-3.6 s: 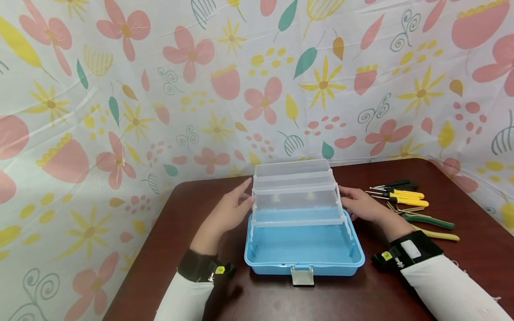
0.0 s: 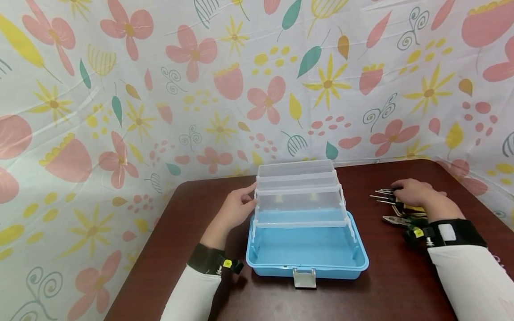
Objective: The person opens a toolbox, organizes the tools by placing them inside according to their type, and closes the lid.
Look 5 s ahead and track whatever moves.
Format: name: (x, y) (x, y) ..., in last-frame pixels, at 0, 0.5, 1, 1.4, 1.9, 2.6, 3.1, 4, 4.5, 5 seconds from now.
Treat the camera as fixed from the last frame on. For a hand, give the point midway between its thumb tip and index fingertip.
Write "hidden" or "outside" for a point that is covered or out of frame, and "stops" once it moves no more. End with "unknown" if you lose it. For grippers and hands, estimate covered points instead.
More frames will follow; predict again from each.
small black screwdriver: hidden hidden hidden (399, 184) (402, 179) (401, 169) (395, 164) (380, 161) (362, 163) (349, 162)

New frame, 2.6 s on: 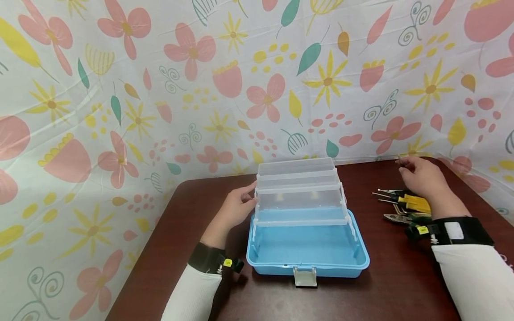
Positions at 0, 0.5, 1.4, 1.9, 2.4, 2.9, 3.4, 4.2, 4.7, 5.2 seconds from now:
small black screwdriver: (402, 167) (396, 162) (381, 159) (363, 161) (349, 160) (338, 165) (333, 168) (327, 168) (315, 158) (304, 154)
right hand: (408, 164) (401, 156) (385, 160) (371, 168) (356, 167) (345, 170) (340, 173) (335, 173) (327, 164) (315, 159)

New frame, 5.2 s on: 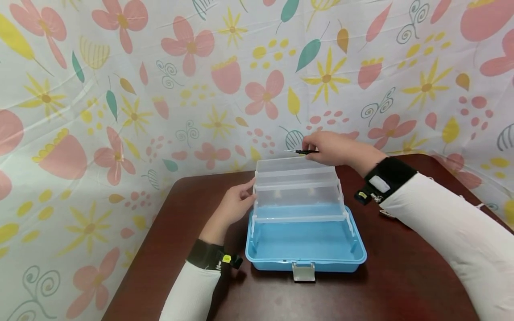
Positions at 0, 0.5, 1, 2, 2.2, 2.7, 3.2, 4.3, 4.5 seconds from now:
small black screwdriver: (303, 152) (291, 156) (292, 162) stops
right hand: (314, 156) (302, 160) (303, 164) (304, 164) (303, 164) (304, 164) (304, 164) (302, 166) (300, 168)

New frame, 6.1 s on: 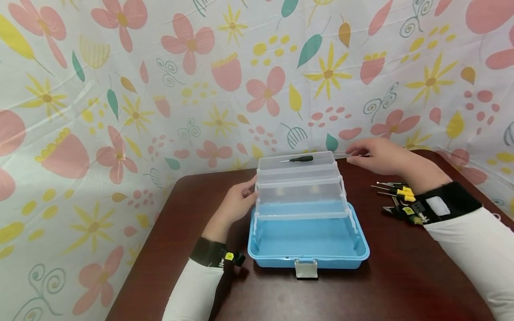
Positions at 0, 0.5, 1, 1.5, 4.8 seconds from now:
right hand: (354, 158) (385, 165) (399, 174) (398, 178) unknown

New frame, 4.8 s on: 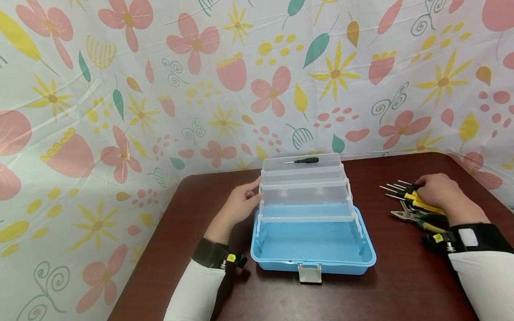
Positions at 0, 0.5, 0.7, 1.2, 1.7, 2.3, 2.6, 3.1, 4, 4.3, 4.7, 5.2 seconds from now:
small black screwdriver: (415, 185) (417, 185) (417, 185) (417, 183) (418, 183) (418, 180) (415, 176) (406, 163) (396, 153) (391, 153) (388, 154) (386, 155)

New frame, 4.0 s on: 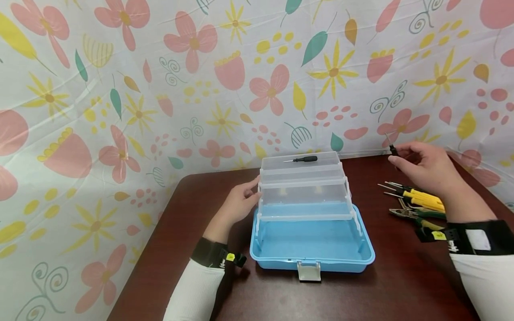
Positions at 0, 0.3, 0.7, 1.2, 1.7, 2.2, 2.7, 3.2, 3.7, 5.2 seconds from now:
small black screwdriver: (394, 152) (390, 152) (387, 152) (385, 153) (374, 157) (355, 167) (336, 167) (315, 154) (306, 155) (300, 163)
right hand: (401, 154) (397, 156) (394, 156) (392, 157) (381, 162) (362, 171) (343, 171) (326, 159) (318, 159) (312, 163)

